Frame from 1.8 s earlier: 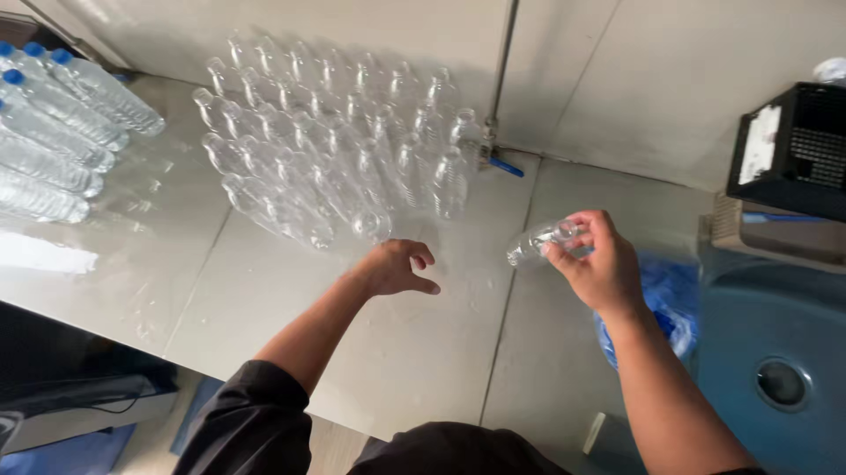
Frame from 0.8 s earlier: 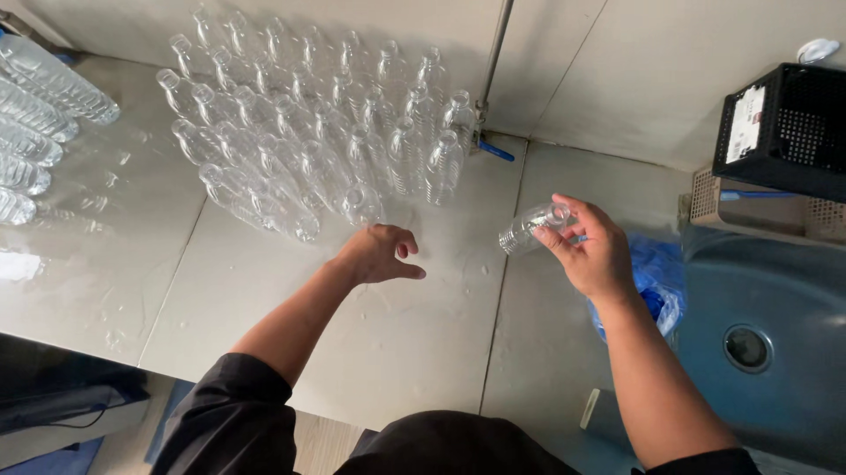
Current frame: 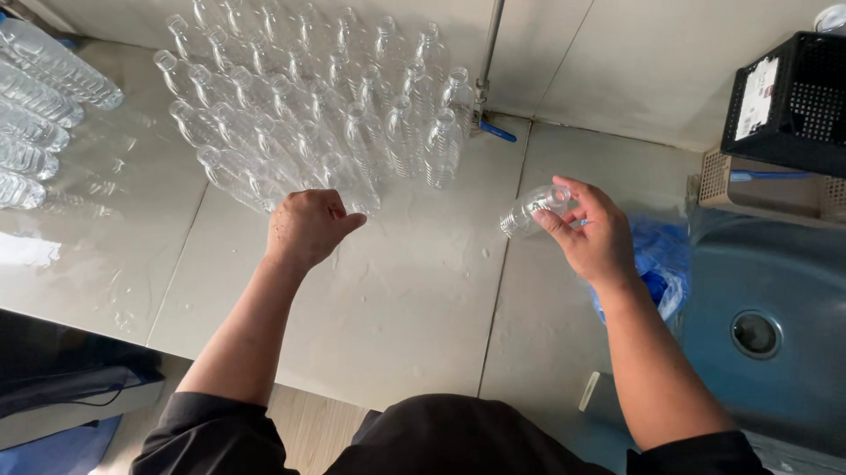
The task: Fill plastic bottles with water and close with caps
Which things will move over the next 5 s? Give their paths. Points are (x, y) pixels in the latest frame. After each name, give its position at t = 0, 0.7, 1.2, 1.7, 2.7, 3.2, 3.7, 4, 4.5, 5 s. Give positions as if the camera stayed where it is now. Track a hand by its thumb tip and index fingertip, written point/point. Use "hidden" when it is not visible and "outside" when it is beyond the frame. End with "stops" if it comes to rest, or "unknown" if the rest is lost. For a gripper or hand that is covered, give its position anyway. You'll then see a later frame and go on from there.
clear plastic bottle: (533, 212) (544, 204) (552, 202) (551, 200) (547, 206) stops
left hand: (357, 223)/(340, 221) (513, 143)/(515, 168) (517, 128)/(521, 140) (512, 120)/(517, 132) (509, 116)/(513, 125) stops

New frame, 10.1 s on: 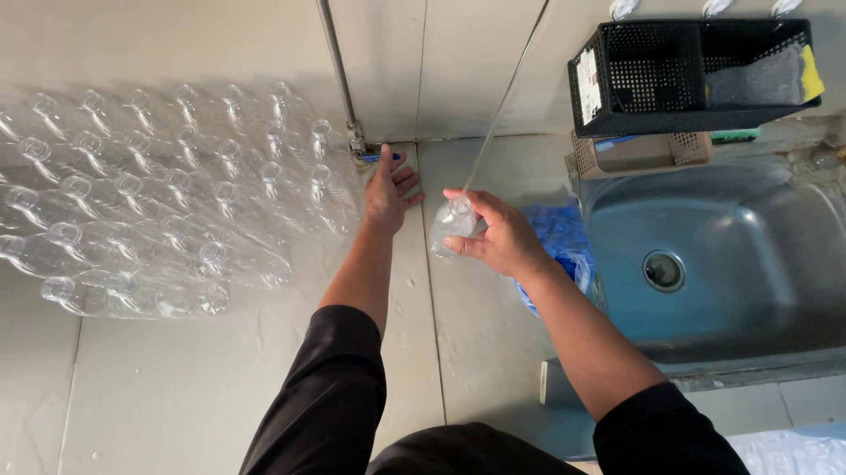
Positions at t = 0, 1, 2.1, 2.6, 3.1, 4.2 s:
left hand: (384, 145)/(404, 156) (384, 145)/(403, 156) (385, 145)/(404, 155) (386, 145)/(403, 156) (400, 157)/(409, 164) (393, 150)/(407, 159)

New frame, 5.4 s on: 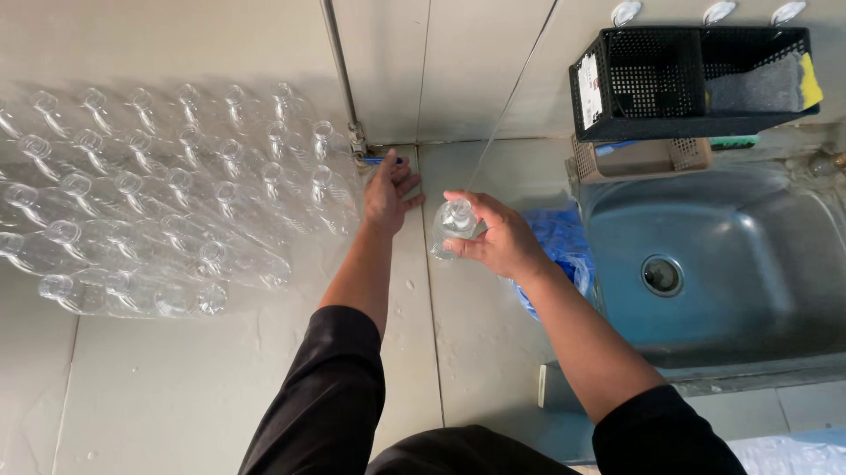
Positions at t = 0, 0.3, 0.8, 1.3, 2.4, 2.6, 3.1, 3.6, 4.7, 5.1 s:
clear plastic bottle: (453, 227) (454, 227) (453, 228) (454, 228) (456, 226) (457, 227) (460, 229) (441, 234) (446, 263) (446, 266)
blue bottle cap: hidden hidden hidden hidden hidden hidden hidden hidden (569, 274) (529, 259)
left hand: (393, 150)/(407, 160) (393, 150)/(407, 160) (402, 162)/(405, 169) (402, 163)/(406, 170) (397, 153)/(405, 164) (398, 152)/(406, 163) (411, 161)/(413, 169) (402, 242)/(394, 229) (473, 286)/(444, 245) (476, 288)/(445, 246)
right hand: (449, 244)/(449, 198) (448, 244)/(450, 197) (448, 246)/(449, 201) (447, 249)/(449, 200) (446, 247)/(450, 200) (446, 247)/(450, 201) (449, 247)/(456, 199) (470, 338)/(473, 325) (571, 276)/(574, 272) (537, 264)/(541, 250)

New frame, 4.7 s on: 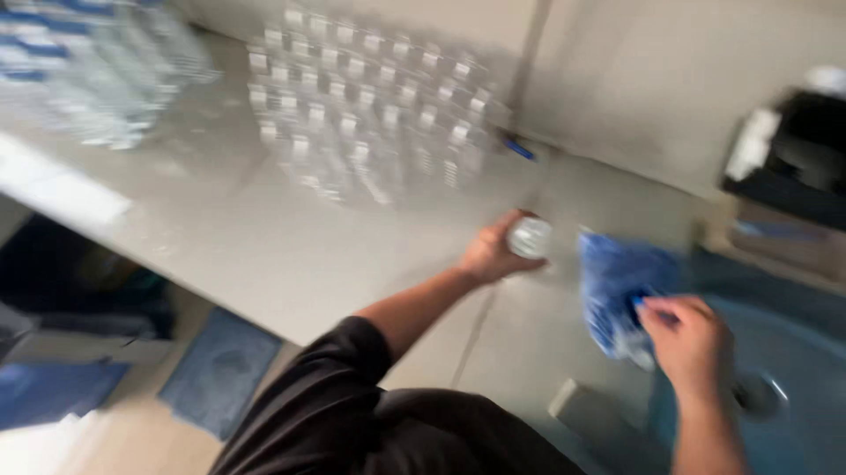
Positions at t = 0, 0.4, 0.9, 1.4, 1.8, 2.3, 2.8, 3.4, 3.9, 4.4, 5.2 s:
clear plastic bottle: (527, 239) (526, 244) (539, 244) (545, 244) (543, 240) (541, 241) (540, 242) (540, 236) (533, 240) (514, 269) (528, 248)
blue bottle cap: (641, 305) (606, 261) (544, 223) (544, 221) (543, 213) (542, 216) (546, 219) (542, 218) (540, 230) (542, 264) hidden
left hand: (542, 264)/(534, 220) (543, 271)/(534, 224) (547, 269)/(550, 227) (538, 267)/(557, 228) (535, 263)/(554, 224) (536, 263)/(554, 225) (535, 265)/(553, 229) (534, 263)/(550, 228) (535, 269)/(553, 221) (491, 224)/(517, 262) (482, 232)/(484, 239)
right hand: (642, 307)/(647, 305) (612, 268)/(622, 258) (546, 234)/(551, 231) (551, 232)/(544, 216) (547, 221)/(542, 205) (546, 225)/(545, 211) (532, 223)/(566, 223) (541, 234)/(554, 209) (522, 239)/(548, 222) (512, 275)/(566, 255) (563, 210)/(587, 236)

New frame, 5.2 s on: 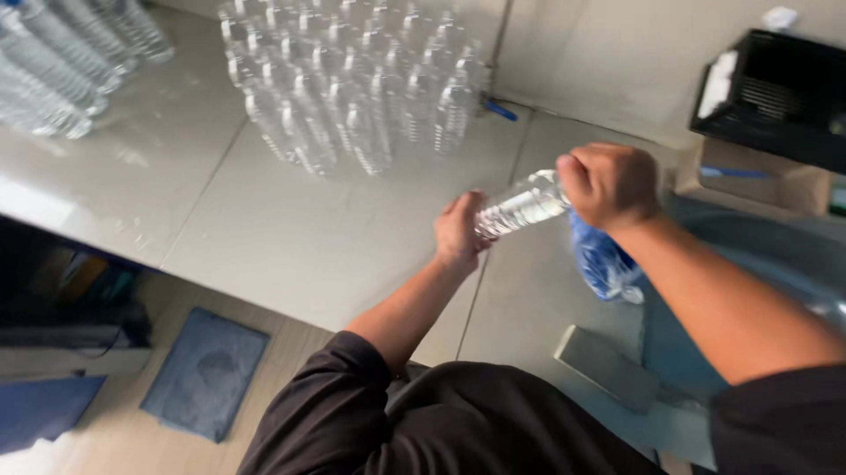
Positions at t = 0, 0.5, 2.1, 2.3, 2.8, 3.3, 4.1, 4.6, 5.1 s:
clear plastic bottle: (526, 205) (508, 233) (94, 41) (102, 56) (294, 183) (259, 165) (108, 42) (107, 45) hidden
blue bottle cap: hidden hidden (47, 3) (23, 11) (97, 65) (170, 119) hidden hidden hidden
clear plastic bottle: (368, 140) (368, 140) (368, 140) (368, 140) (368, 140) (368, 140) (368, 140) (368, 140) (337, 204)
left hand: (480, 194)/(482, 202) (479, 238)/(467, 215) (95, 21)/(49, 4) (90, 38)/outside (248, 172)/(262, 186) (215, 137)/(200, 124) (110, 33)/outside (96, 37)/outside (137, 77)/(113, 92)
right hand: (563, 159)/(586, 182) (520, 185)/(543, 197) unknown

